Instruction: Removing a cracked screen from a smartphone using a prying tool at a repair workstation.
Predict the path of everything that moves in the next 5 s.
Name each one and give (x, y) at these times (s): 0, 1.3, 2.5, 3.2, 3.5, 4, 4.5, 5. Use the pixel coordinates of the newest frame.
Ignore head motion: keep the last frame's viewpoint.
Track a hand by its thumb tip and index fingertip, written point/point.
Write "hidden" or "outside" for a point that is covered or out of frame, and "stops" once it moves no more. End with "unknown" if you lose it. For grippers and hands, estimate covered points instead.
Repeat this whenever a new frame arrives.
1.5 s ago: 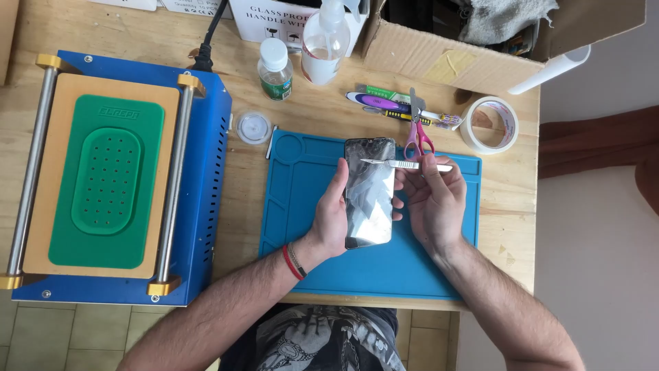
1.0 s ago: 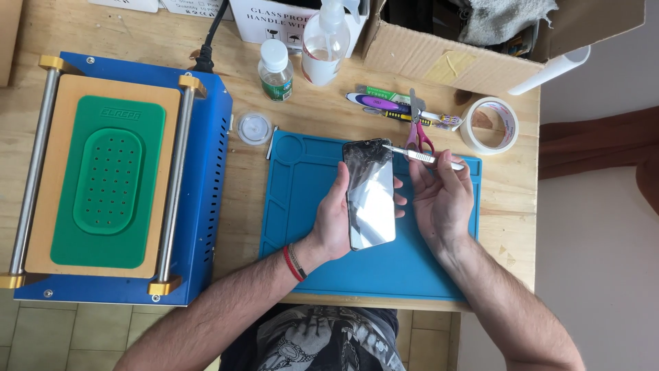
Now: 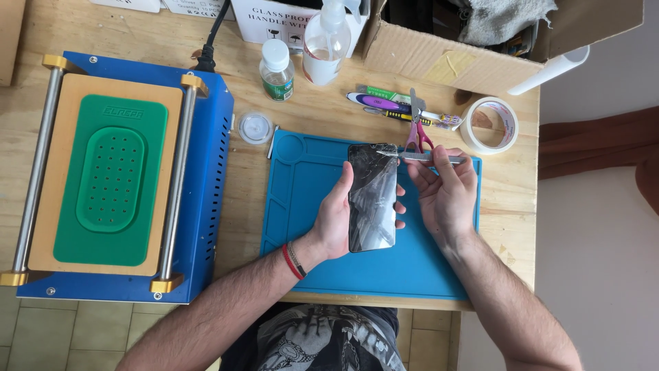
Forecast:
cracked black smartphone screen: (372, 197) (367, 189) (370, 194) (361, 182) (355, 180) (356, 172) (358, 171) (361, 168)
metal scalpel: (420, 157) (398, 176) (394, 190) (390, 190) (482, 182) (407, 195) stops
left hand: (349, 164)/(398, 172) (346, 151)/(391, 166) (356, 154)/(395, 169) (338, 146)/(380, 157) (329, 142)/(375, 153) (332, 158)/(371, 144) (344, 177)/(369, 142) (349, 186)/(372, 140)
right hand: (445, 150)/(442, 155) (418, 163)/(414, 166) (415, 162)/(403, 177) (409, 166)/(402, 177) (503, 125)/(480, 155) (391, 186)/(397, 176) (351, 224)/(379, 178) (351, 226)/(385, 183)

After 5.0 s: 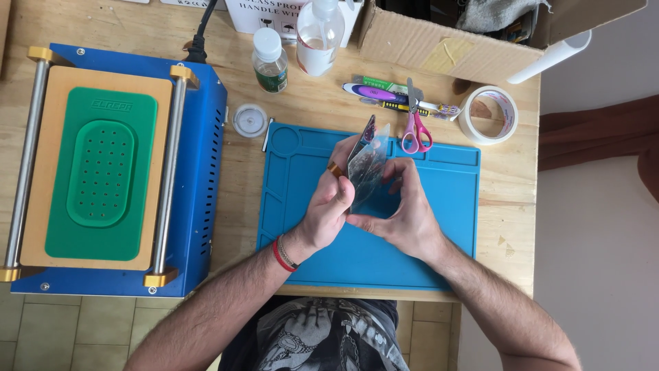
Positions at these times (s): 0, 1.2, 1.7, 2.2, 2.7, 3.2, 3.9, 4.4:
cracked black smartphone screen: (357, 161) (348, 185) (345, 206) stops
clear screen protector: (371, 170) (427, 190) (434, 189) (431, 189) (402, 192) (384, 199) hidden hidden
left hand: (345, 179)/(369, 132) (325, 143)/(369, 147) (330, 166)/(354, 169) (332, 182)/(305, 186) (294, 200)/(301, 146) (358, 209)/(365, 201) (316, 245)/(317, 231) (308, 236)/(308, 229)
right hand: (349, 220)/(383, 176) (440, 161)/(431, 154) (448, 158)/(437, 152) (446, 156)/(437, 153) (410, 174)/(402, 168) (389, 192)/(381, 181) outside (541, 235)/(549, 233)

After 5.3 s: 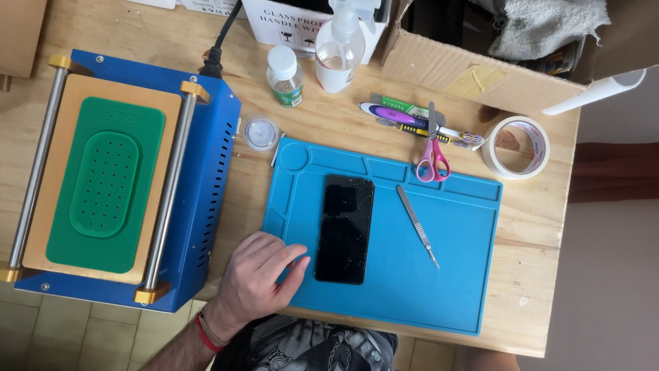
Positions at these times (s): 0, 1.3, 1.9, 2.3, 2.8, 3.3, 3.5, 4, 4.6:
cracked black smartphone screen: (344, 229) (344, 229) (319, 227) (352, 227) (367, 199) (378, 187) (368, 195) (358, 194) (351, 192)
left hand: (307, 257)/(304, 253) (325, 284)/(307, 225) (325, 285)/(298, 223) (281, 309)/(261, 299) (319, 188)/(339, 194) (333, 194)/(334, 199) (345, 211)/(340, 211) (340, 207)/(334, 209) (337, 203)/(335, 201)
right hand: (504, 223)/(507, 216) (446, 254)/(443, 246) (332, 231)/(350, 230) (362, 241)/(373, 228) (383, 211)/(387, 197) (390, 204)/(396, 192) (375, 209)/(384, 195) (369, 216)/(370, 196) (390, 208)/(380, 188)

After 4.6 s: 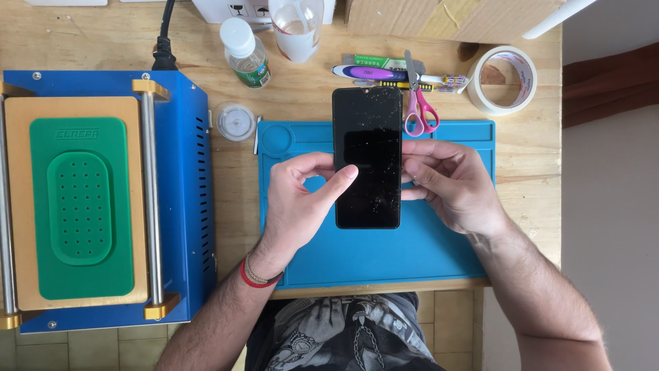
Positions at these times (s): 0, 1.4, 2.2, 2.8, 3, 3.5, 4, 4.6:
cracked black smartphone screen: (368, 158) (380, 156) (382, 148) (402, 129) (395, 135) (370, 159) (379, 153) (381, 150)
left hand: (355, 171)/(352, 170) (309, 153)/(323, 164) (372, 188)/(359, 163) (372, 189)/(346, 216) (326, 157)/(343, 184) (373, 183)/(334, 183) (298, 141)/(310, 178) (348, 169)/(330, 169)
right hand: (410, 168)/(396, 148) (391, 184)/(392, 170) (393, 172)/(393, 155) (415, 155)/(413, 142) (407, 160)/(406, 146) (378, 186)/(382, 170) (389, 179)/(390, 162) (389, 177)/(391, 160)

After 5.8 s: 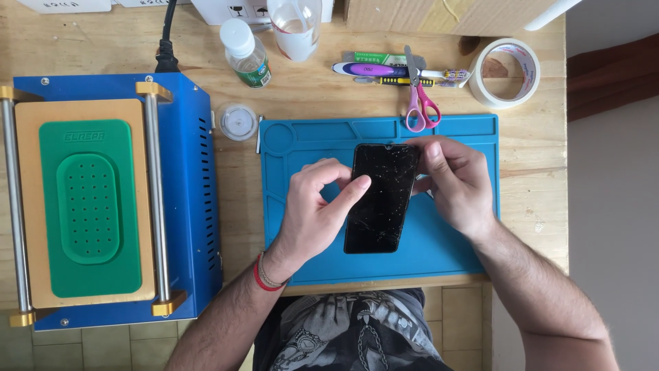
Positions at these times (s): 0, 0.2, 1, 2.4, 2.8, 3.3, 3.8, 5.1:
cracked black smartphone screen: (380, 198) (382, 202) (382, 201) (382, 201) (377, 206) (373, 210) (382, 215) (386, 215)
left hand: (367, 179)/(355, 199) (374, 183)/(360, 202) (371, 186)/(360, 202) (366, 190)/(370, 162) (367, 196)/(347, 184) (354, 171)/(360, 174) (354, 181)/(360, 183) (376, 200)/(375, 173)
right hand: (428, 146)/(405, 148) (385, 186)/(403, 147) (420, 154)/(404, 148) (416, 167)/(400, 157) (417, 159)/(399, 155) (404, 176)/(391, 171) (405, 170)/(393, 167) (411, 166)/(399, 163)

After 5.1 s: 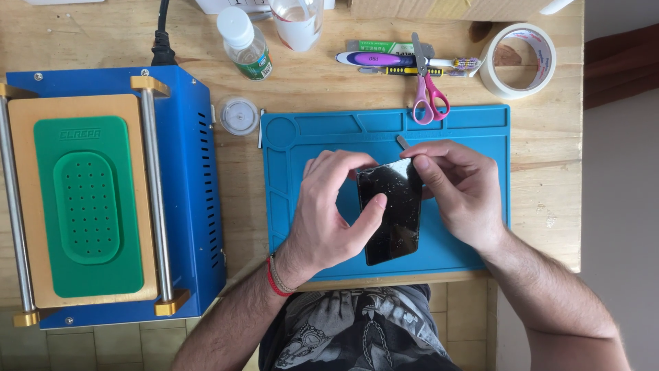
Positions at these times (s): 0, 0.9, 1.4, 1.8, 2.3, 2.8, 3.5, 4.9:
left hand: (381, 197)/(381, 169) (348, 163)/(426, 187) (349, 167)/(400, 176) (354, 161)/(409, 170) (357, 167)/(407, 176) (359, 161)/(409, 170) (359, 165)/(410, 177) (361, 159)/(410, 173)
right hand: (418, 160)/(406, 157) (434, 155)/(414, 151) (400, 165)/(390, 160) (378, 173)/(388, 166) (386, 171)/(389, 165) (392, 172)/(392, 167) (387, 169)/(389, 168) (374, 194)/(394, 173)

